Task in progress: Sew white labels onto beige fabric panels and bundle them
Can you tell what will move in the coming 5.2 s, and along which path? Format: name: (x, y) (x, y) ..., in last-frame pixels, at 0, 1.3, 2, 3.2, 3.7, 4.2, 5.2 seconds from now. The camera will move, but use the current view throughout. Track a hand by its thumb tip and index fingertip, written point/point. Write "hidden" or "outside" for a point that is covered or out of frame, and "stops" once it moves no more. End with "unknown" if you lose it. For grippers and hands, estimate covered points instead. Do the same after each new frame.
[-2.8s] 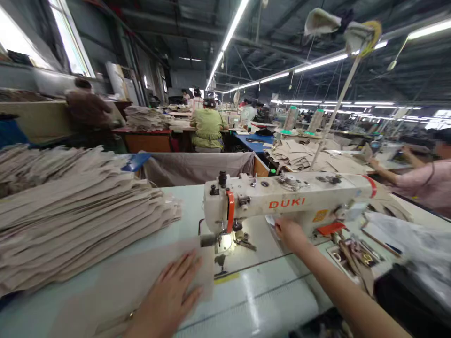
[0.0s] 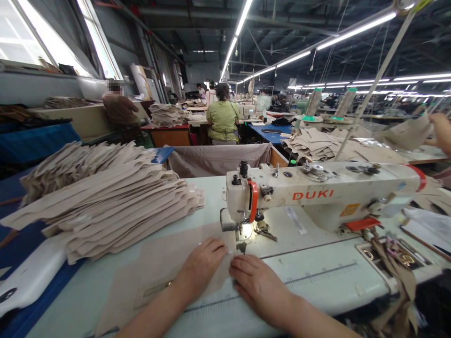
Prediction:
beige fabric panel with zipper: (168, 277) (170, 276) (171, 275) (171, 276) (184, 264) (186, 258) (186, 254)
white label: (229, 253) (232, 250) (232, 250) (218, 248) (224, 238) (225, 234) (226, 230)
left hand: (221, 253)/(229, 255) (225, 253)/(233, 252) (224, 254)/(233, 251) (229, 264)/(234, 250) (237, 252)/(240, 239) (237, 248)/(242, 236) (236, 241)/(239, 232)
right hand: (233, 288)/(226, 278) (236, 284)/(227, 274) (235, 284)/(227, 273) (238, 258)/(236, 256) (245, 244)/(243, 245) stops

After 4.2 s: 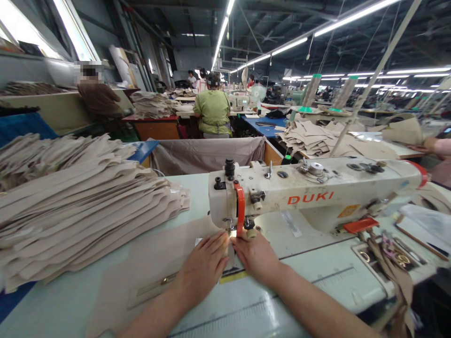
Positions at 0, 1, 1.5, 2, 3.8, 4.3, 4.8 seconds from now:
beige fabric panel with zipper: (165, 272) (165, 266) (136, 315) outside (35, 189) stops
white label: (213, 240) (214, 235) (198, 259) (189, 315) hidden hidden hidden
left hand: (225, 255)/(232, 241) (225, 247)/(228, 236) (208, 286)/(216, 254) outside/(133, 319) unknown
right hand: (234, 246)/(232, 248) (233, 247)/(234, 249) (237, 251)/(233, 251) (238, 258)/(231, 259) unknown

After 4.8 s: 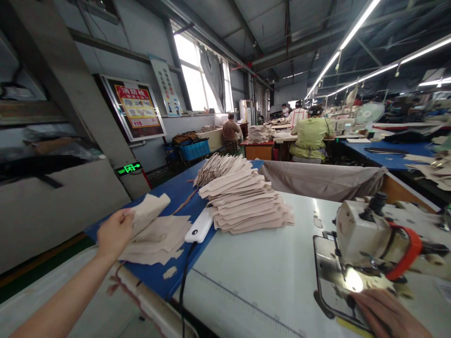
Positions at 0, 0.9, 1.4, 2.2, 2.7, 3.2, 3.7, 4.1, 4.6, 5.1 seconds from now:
beige fabric panel with zipper: (140, 216) (252, 261) (264, 264) (265, 264) (269, 265) (269, 265) (269, 265) (265, 266) stops
white label: hidden outside outside outside (400, 297) (336, 294) (335, 285) (329, 283) (329, 284) (329, 281)
left hand: (135, 207)/(136, 211) (299, 283)/(295, 258) (314, 292)/(311, 265) (315, 286)/(316, 263) (331, 296)/(331, 275) (317, 284)/(324, 287) (331, 289)/(333, 291) (318, 276)/(328, 285) (319, 281)/(326, 290) (321, 280)/(329, 288)
right hand: (366, 315)/(354, 300) outside outside outside outside (343, 305)/(340, 289) (331, 293)/(332, 271) (335, 331)/(325, 304) (335, 326)/(324, 305) (337, 326)/(326, 307)

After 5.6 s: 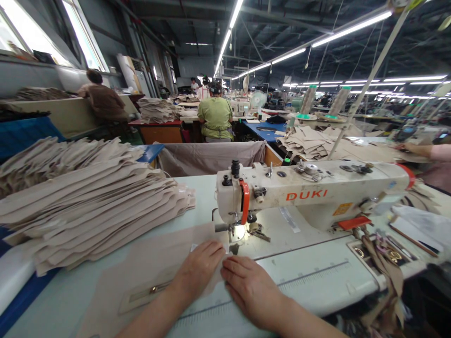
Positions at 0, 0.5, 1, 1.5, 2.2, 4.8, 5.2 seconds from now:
beige fabric panel with zipper: (155, 282) (156, 280) (157, 281) (165, 266) (170, 266) hidden (73, 182)
white label: (221, 252) (210, 249) (210, 247) (215, 238) (217, 236) hidden hidden
left hand: (217, 255)/(225, 256) (219, 255)/(226, 255) (218, 261)/(228, 247) (223, 248)/(231, 237) (228, 247)/(234, 237) unknown
right hand: (226, 286)/(219, 274) (230, 273)/(223, 268) (231, 255)/(231, 254) (234, 242)/(233, 244) (236, 241)/(234, 243) (241, 250)/(233, 251) (241, 258)/(236, 252)

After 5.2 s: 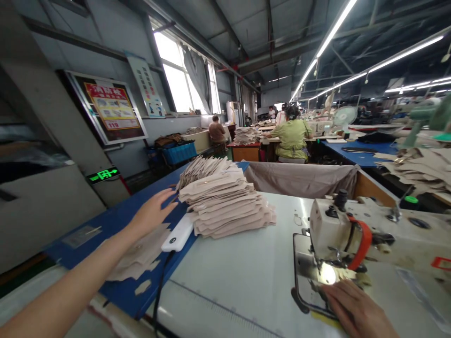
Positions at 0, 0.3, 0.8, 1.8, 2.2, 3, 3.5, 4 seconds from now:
beige fabric panel with zipper: (137, 255) (113, 255) (106, 228) (242, 273) (243, 265) stops
left hand: (168, 203)/(166, 201) (146, 257)/(146, 261) (98, 226)/(105, 224) (272, 279)/(277, 267) (279, 283)/(282, 261) (279, 280)/(281, 259) stops
right hand: (330, 300)/(322, 289) (330, 308)/(324, 291) (333, 308)/(325, 290) (338, 298)/(332, 303) (431, 299)/(425, 300) (430, 294)/(426, 301) (433, 296)/(430, 302) (444, 298)/(435, 303)

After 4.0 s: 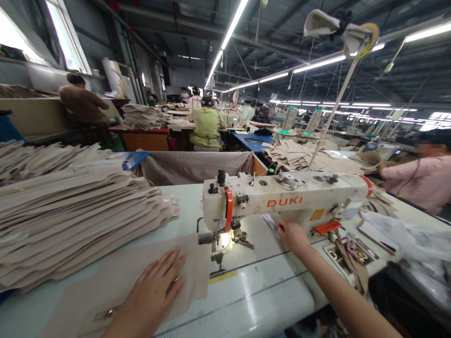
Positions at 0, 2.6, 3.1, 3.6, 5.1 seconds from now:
white label: (272, 224) (159, 280) (160, 278) (165, 283) (207, 267)
left hand: (183, 278)/(186, 256) (156, 277)/(163, 270) (158, 272)/(165, 267) (163, 279)/(171, 273) (195, 268)/(206, 270)

